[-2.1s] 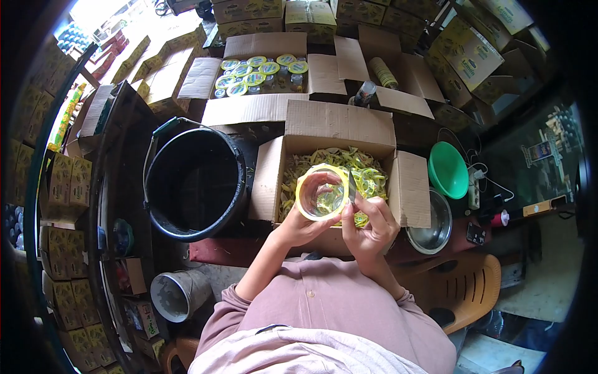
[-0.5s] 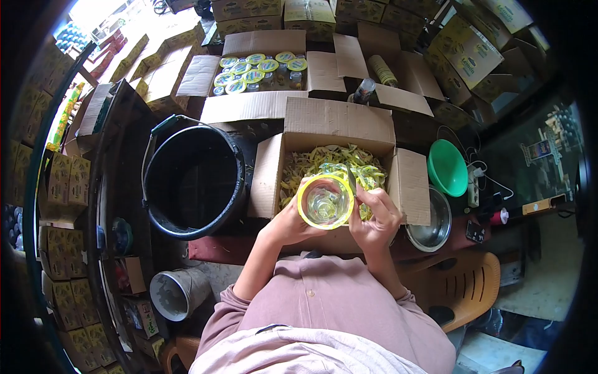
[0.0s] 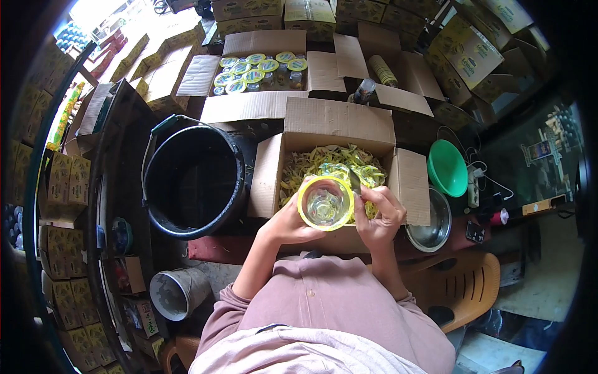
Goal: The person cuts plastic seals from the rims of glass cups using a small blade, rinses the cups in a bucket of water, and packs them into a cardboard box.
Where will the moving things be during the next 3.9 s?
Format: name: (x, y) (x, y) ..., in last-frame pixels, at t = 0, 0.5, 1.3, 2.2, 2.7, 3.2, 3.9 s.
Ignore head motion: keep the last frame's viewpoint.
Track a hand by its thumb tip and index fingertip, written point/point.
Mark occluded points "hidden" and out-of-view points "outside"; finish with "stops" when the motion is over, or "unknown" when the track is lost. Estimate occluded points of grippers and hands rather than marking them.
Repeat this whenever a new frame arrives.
clear cup with yellow rim: (326, 203) (325, 207) (321, 205) (319, 192) (326, 202) (323, 202) (321, 200)
left hand: (329, 231)/(331, 184) (333, 233)/(335, 190) (331, 234)/(333, 190) (332, 214)/(326, 171) (333, 225)/(334, 185) (332, 224)/(332, 185) (336, 223)/(327, 184)
right hand: (357, 197)/(360, 189) (353, 201)/(354, 190) (348, 199)/(348, 186) (353, 200)/(357, 187) (353, 203)/(356, 188) (350, 208)/(353, 194) (351, 208)/(355, 194)

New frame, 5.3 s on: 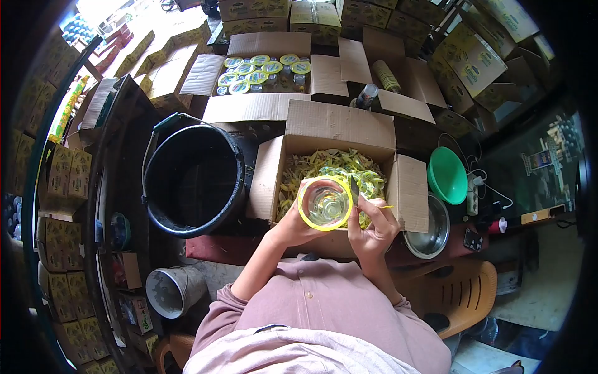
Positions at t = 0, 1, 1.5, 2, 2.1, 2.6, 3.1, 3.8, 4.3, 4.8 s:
clear cup with yellow rim: (326, 203) (325, 213) (320, 202) (315, 195) (315, 195) (319, 194) (323, 205) (313, 216) (311, 221) (310, 225)
small metal blade: (354, 191) (346, 191) (356, 197) (355, 199) (353, 205) (392, 216) (393, 221) (384, 212) (388, 228) (393, 229)
left hand: (338, 225)/(332, 186) (331, 238)/(336, 195) (337, 227)/(322, 178) (329, 220)/(313, 172) (328, 219)/(314, 172) (330, 213)/(318, 172) (333, 226)/(323, 184) (327, 238)/(315, 196) (323, 242)/(309, 199) (323, 245)/(310, 205)
right hand: (351, 207)/(356, 193) (351, 207)/(351, 193) (352, 210)/(358, 196) (362, 210)/(367, 175) (360, 215)/(364, 179) (390, 224)/(410, 207) (390, 227)/(409, 212) (383, 220)/(401, 201) (391, 229)/(409, 216) (391, 235)/(413, 226)

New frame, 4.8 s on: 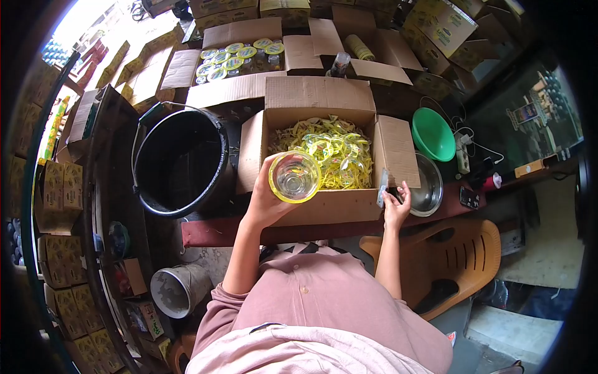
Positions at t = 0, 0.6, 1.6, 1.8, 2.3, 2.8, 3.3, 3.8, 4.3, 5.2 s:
clear cup with yellow rim: (294, 177) (284, 177) (241, 153) (230, 144) (170, 148) (169, 157) (212, 110) (340, 52) (339, 60) (339, 61)
left hand: (310, 196)/(291, 156) (302, 197)/(282, 156) (241, 149)/(237, 130) (236, 158)/(219, 129) (150, 187)/(127, 188) (148, 190)/(129, 190) (148, 190)/(130, 190) (152, 186)/(134, 183) stops
right hand: (383, 193)/(403, 181) (360, 169)/(366, 150) (260, 165)/(271, 139) (241, 169)/(246, 134) (186, 156)/(182, 128) (183, 168)/(177, 143) (225, 121)/(236, 89) (338, 54)/(348, 39) (328, 71)/(341, 62) (274, 59)/(283, 52)

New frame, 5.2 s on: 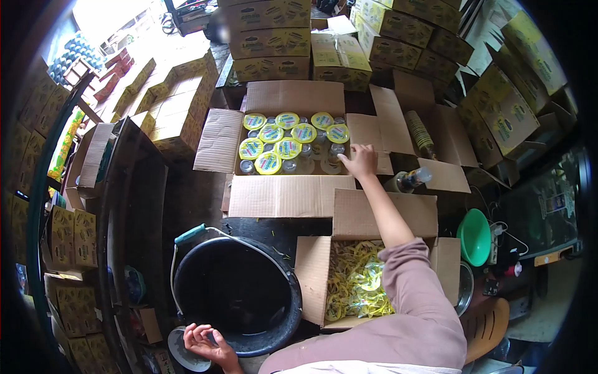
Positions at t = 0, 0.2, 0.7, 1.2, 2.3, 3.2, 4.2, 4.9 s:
small metal blade: (431, 314) (431, 314) (431, 314) (431, 314) (429, 306) (222, 347) (222, 347) (235, 353)
cup with yellow lemon-label seal: (335, 156) (333, 156) (329, 160) (250, 341) (224, 318) (226, 321) stops
left hand: (213, 332)/(191, 329) (213, 333)/(191, 329) (216, 334)/(196, 332) (225, 341)/(244, 321) (246, 325)/(219, 312) (246, 327)/(212, 314) stops
right hand: (341, 156)/(352, 147) (331, 149)/(344, 138) (331, 162)/(339, 141) outside (420, 316)/(424, 309) (247, 352)/(233, 345) (248, 350)/(232, 346) (269, 364)/(253, 357)

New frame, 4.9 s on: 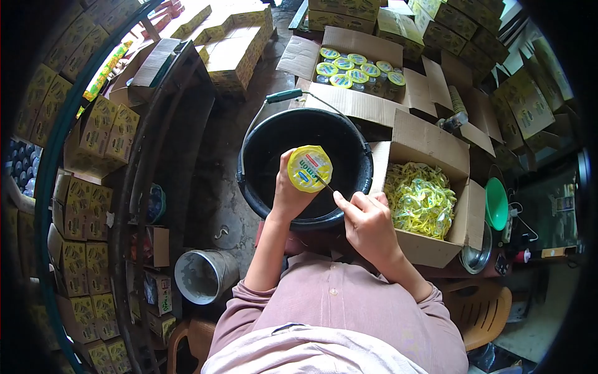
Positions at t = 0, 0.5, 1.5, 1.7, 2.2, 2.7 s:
small metal blade: (324, 183) (334, 193) (326, 187) (328, 187) (331, 186) (356, 171)
cup with yellow lemon-label seal: (309, 169) (309, 168) (324, 188) (325, 188) (325, 187) (320, 176)
left hand: (326, 181)/(301, 151) (328, 182)/(303, 151) (333, 214)/(332, 170) (335, 213)/(332, 170) (334, 209)/(333, 171) (334, 193)/(325, 161)
right hand: (349, 214)/(338, 196) (362, 217)/(351, 203) (358, 193)/(338, 189) (364, 194)/(339, 188) (369, 189)/(348, 189) (391, 177)/(377, 175)

